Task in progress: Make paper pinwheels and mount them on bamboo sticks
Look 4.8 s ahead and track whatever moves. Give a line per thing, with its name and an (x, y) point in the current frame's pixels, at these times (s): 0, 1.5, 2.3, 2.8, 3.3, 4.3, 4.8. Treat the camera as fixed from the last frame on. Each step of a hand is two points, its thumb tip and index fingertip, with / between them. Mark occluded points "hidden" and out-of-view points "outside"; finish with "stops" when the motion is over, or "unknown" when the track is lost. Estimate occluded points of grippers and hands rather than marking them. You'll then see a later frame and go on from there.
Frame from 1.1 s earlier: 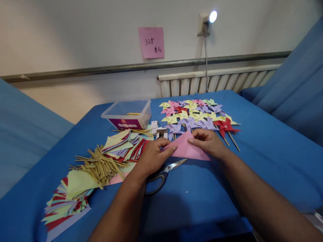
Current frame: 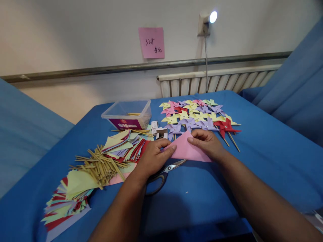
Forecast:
pink folded paper triangle: (188, 149) (184, 142) (180, 138) (170, 133) (158, 127) (163, 130) (162, 131)
left hand: (177, 147)/(170, 157) (157, 132)/(155, 136) (179, 144)/(175, 141) (170, 138)/(165, 141) (160, 133)/(156, 134) (166, 135)/(165, 136) (166, 135)/(162, 138)
right hand: (189, 140)/(191, 143) (181, 144)/(179, 143) (177, 149)/(176, 146) (180, 151)/(184, 154) (182, 152)/(182, 150) (178, 140)/(179, 143) (179, 140)/(178, 147)

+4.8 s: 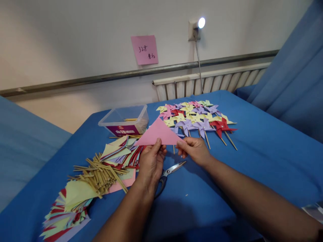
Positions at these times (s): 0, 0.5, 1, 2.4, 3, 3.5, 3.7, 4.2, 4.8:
left hand: (163, 139)/(160, 142) (163, 139)/(161, 142) (163, 139)/(161, 140) (163, 140)/(160, 140) (163, 140)/(161, 141) (162, 139)/(159, 140) (162, 139)/(159, 140) (159, 138)/(155, 137) (162, 139)/(159, 140)
right hand: (176, 143)/(177, 150) (177, 143)/(180, 146) (180, 137)/(184, 146) (176, 145)/(178, 144) (180, 142)/(181, 138) (180, 141)/(182, 142) (180, 139)/(184, 141) (184, 134)/(184, 133) (177, 141)/(181, 146)

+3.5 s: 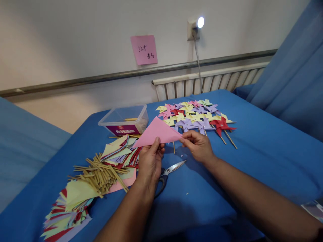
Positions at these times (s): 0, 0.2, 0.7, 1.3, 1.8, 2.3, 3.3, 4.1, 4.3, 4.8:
pink folded paper triangle: (157, 134) (157, 133) (155, 133) (158, 134) (171, 138) (182, 141) (186, 142) stops
left hand: (162, 139)/(159, 139) (162, 138)/(159, 140) (159, 137)/(155, 137) (162, 139)/(159, 139) (170, 141)/(168, 143) (172, 142)/(171, 142) (169, 144)/(166, 136) (166, 141)/(163, 140) (165, 141)/(161, 138) (165, 140)/(161, 137)
right hand: (180, 140)/(182, 141) (180, 138)/(184, 141) (184, 133)/(183, 132) (177, 140)/(181, 146) (181, 138)/(179, 139) (182, 146)/(178, 143) (188, 146)/(183, 144) (187, 145)/(183, 142) (186, 143)/(184, 140) (185, 143)/(187, 143)

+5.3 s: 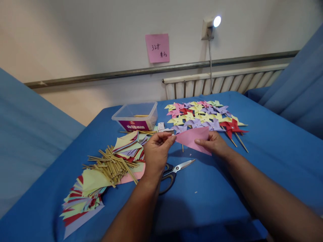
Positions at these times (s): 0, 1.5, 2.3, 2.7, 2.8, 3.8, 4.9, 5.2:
pink folded paper triangle: (197, 138) (195, 140) (196, 139) (196, 139) (195, 138) (195, 140) (194, 142) (190, 143)
left hand: (176, 137)/(171, 135) (164, 131)/(164, 131) (175, 136)/(174, 137) (173, 134)/(172, 138) (177, 136)/(175, 140) (162, 132)/(170, 138) (171, 134)/(169, 139) (181, 140)/(178, 138)
right hand: (195, 142)/(194, 142) (195, 144)/(193, 143) (196, 143)/(192, 140) (194, 143)/(192, 141) (195, 143)/(191, 139) (195, 145)/(190, 141) (193, 146)/(189, 143) (190, 148)/(187, 145)

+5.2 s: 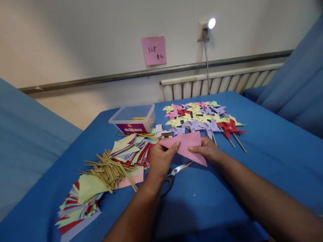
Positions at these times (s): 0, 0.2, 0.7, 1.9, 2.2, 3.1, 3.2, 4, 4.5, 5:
pink folded paper triangle: (188, 145) (186, 145) (186, 145) (193, 141) (194, 141) (189, 150) (188, 148) (189, 164) (193, 172) (200, 153)
left hand: (179, 142)/(176, 141) (178, 143)/(176, 145) (178, 143)/(176, 144) (173, 139)/(173, 143) (170, 138)/(170, 140) (163, 136)/(163, 141) (163, 135)/(164, 141) (179, 143)/(174, 149) (194, 153)/(186, 158) (195, 156)/(186, 160)
right hand: (189, 150)/(185, 147) (189, 145)/(185, 142) (192, 137)/(194, 141) (196, 133)/(199, 139) (197, 132)/(200, 139) (192, 140)/(196, 147) (192, 140)/(197, 146) (187, 141)/(187, 136) (188, 138)/(191, 142) (200, 125)/(203, 130)

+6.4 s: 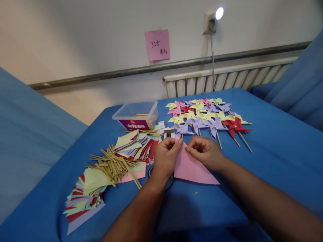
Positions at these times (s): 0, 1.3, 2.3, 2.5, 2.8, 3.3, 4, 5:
pink folded paper triangle: (190, 167) (189, 170) (186, 169) (186, 168) (185, 167) (185, 169) (186, 152) (180, 129)
left hand: (184, 140)/(181, 148) (182, 140)/(182, 143) (177, 139)/(181, 141) (174, 138)/(180, 139) (175, 137)/(178, 139) (180, 139)/(180, 142) (171, 133)/(171, 135) (178, 136)/(176, 144)
right hand: (186, 149)/(191, 153) (185, 151)/(190, 155) (184, 151)/(188, 156) (183, 152)/(187, 156) (184, 150)/(188, 154) (183, 150)/(187, 155) (190, 137)/(191, 142) (183, 144)/(184, 126)

